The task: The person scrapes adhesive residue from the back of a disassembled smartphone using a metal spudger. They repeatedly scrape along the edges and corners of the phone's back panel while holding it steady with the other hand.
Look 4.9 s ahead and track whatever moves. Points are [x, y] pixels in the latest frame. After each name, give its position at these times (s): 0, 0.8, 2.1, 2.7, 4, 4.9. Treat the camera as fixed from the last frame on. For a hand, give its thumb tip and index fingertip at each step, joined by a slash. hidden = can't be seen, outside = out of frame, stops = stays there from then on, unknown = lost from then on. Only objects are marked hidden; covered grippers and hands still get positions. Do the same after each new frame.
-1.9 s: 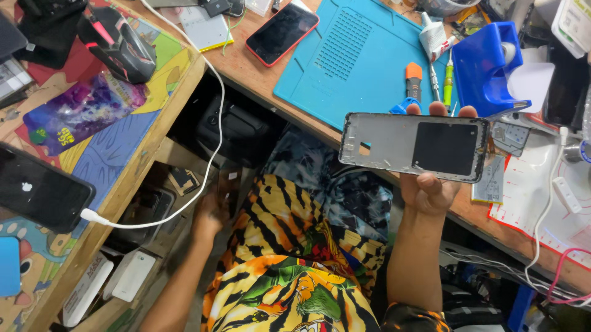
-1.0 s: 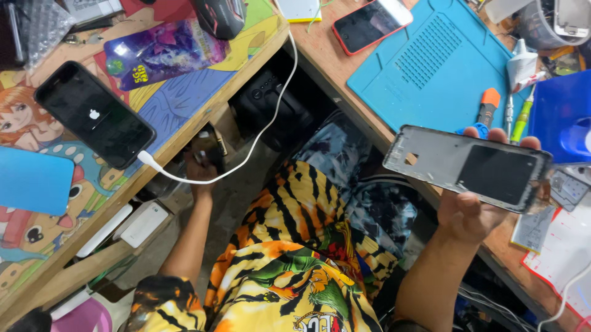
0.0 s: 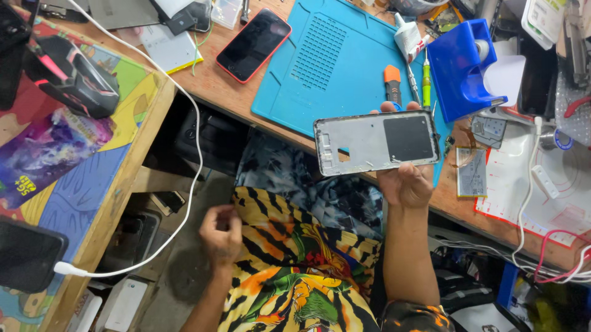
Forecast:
gray disassembled phone frame: [376, 142] [396, 136] [367, 146] [393, 149] [359, 84] [375, 83]
blue tape dispenser: [464, 69] [464, 69] [464, 69] [464, 69] [540, 193] outside
left hand: [232, 207]/[229, 205] [356, 168]/[357, 160] [223, 195]/[226, 187] [334, 151]/[339, 128] [320, 102]/[310, 73] [338, 140]/[327, 72]
right hand: [402, 167]/[414, 105] [392, 181]/[431, 113] [365, 192]/[394, 123] [404, 155]/[385, 114] [556, 229]/outside outside

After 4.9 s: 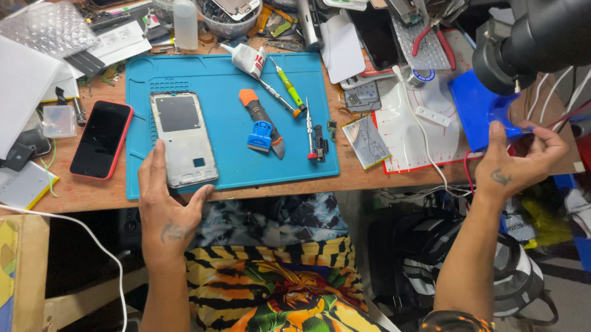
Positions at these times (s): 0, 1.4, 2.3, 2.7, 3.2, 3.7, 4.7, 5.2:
gray disassembled phone frame: [183, 138] [115, 153] [115, 153] [115, 153] [115, 153] [115, 153] [115, 153] [144, 83]
blue tape dispenser: [486, 109] [421, 67] stops
metal tweezers used as a spudger: hidden hidden outside outside outside outside [277, 124] [268, 126]
left hand: [213, 188]/[158, 139] [166, 162]/[157, 154] [150, 175]/[167, 182] outside/[73, 318] outside outside [228, 136]/[214, 120] [237, 130]/[231, 129]
right hand: [495, 129]/[537, 129] [253, 122]/[256, 114] [183, 144]/[189, 154] [161, 175]/[150, 152] [165, 170]/[163, 155] [202, 171]/[196, 163] [268, 119]/[266, 109] [258, 124]/[253, 111]

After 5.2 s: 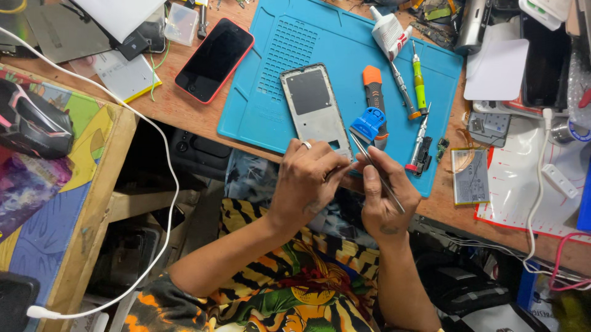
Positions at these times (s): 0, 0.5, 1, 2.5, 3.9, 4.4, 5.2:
metal tweezers used as a spudger: [377, 172] [380, 194] [377, 198] [377, 196] [378, 183] [376, 194] [373, 188]
left hand: [348, 167]/[343, 163] [337, 146]/[342, 121] [335, 144]/[337, 115] [330, 142]/[336, 115] stops
right hand: [370, 168]/[371, 151] [367, 178]/[378, 178] [365, 179]/[374, 186] [367, 181]/[376, 186] [367, 171]/[374, 173] [365, 177]/[372, 183] [360, 173]/[368, 179]

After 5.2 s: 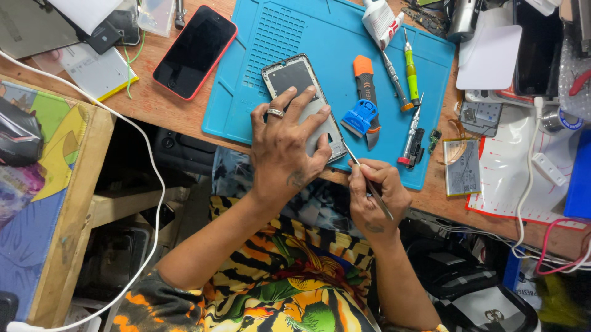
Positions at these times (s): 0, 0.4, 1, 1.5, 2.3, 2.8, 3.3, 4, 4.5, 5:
metal tweezers used as a spudger: [368, 182] [370, 189] [367, 188] [363, 186] [383, 171] [380, 190] [386, 191] [286, 201] [263, 209] [239, 219]
left hand: [322, 139]/[327, 112] [323, 140]/[326, 113] [322, 140]/[326, 112] [322, 140]/[326, 112] [325, 141]/[326, 113] [330, 141]/[332, 132] [275, 116]/[294, 100] [117, 227]/[182, 138] [97, 275]/[137, 157] [57, 283]/[99, 148]
right hand: [355, 168]/[363, 173] [358, 171]/[367, 179] [355, 170]/[363, 178] [350, 164]/[359, 171] [369, 162]/[374, 165] [368, 173]/[374, 176] [375, 174]/[383, 174] [246, 231]/[261, 196] [228, 226]/[239, 212] [213, 299]/[208, 280]

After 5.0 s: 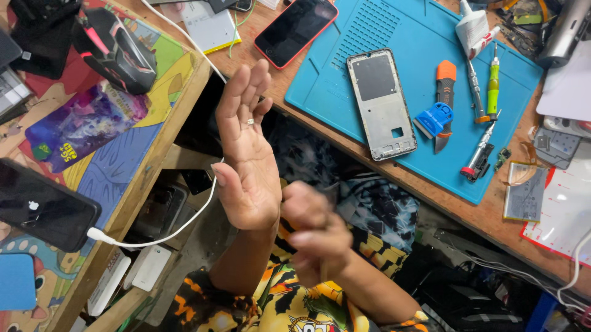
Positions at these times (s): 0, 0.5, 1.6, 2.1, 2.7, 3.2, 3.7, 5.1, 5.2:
gray disassembled phone frame: [381, 104] [381, 104] [384, 108] [375, 121] stops
metal tweezers used as a spudger: [314, 179] [289, 184] [433, 175] [443, 176] [436, 175] [434, 171] [427, 162] [439, 166] [439, 166]
left hand: [212, 166]/[243, 75] [161, 239]/[200, 106] [381, 81]/[383, 49] [367, 89]/[356, 63] [405, 148]/[397, 100] [405, 147]/[395, 98] stops
right hand: [289, 237]/[290, 218] [278, 189]/[276, 161] [420, 167]/[430, 148] [433, 163]/[435, 143] [421, 155]/[429, 152] [422, 152]/[428, 152] [415, 147]/[423, 149] [424, 147]/[427, 144] [425, 146]/[427, 144]

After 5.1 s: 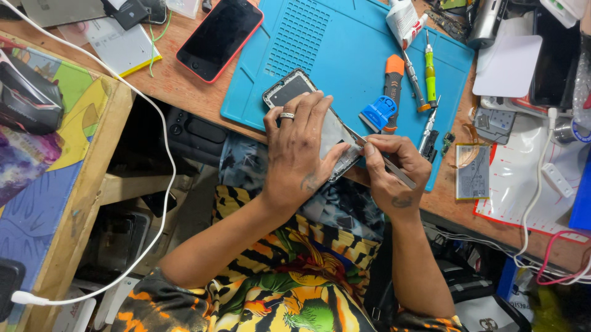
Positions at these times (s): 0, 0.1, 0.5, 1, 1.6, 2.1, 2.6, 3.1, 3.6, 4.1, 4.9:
metal tweezers used as a spudger: [386, 162] [386, 162] [377, 159] [378, 152] [390, 151] [403, 165] [379, 163] [383, 173] [384, 178] [378, 166] [391, 176]
left hand: [348, 149]/[329, 97] [347, 149]/[328, 97] [347, 149]/[330, 98] [349, 149]/[334, 96] [352, 150]/[334, 96] [359, 153]/[356, 147] [270, 179]/[258, 186] [343, 154]/[346, 133] [346, 155]/[344, 135] [346, 155]/[342, 143] [349, 148]/[350, 119]
right hand: [369, 145]/[372, 141] [369, 143]/[371, 141] [365, 143]/[366, 142] [367, 140]/[368, 135] [383, 144]/[382, 140] [403, 160]/[398, 163] [382, 169]/[386, 161] [375, 164]/[380, 161] [374, 162]/[378, 161] [368, 158]/[371, 156] [385, 164]/[385, 164]

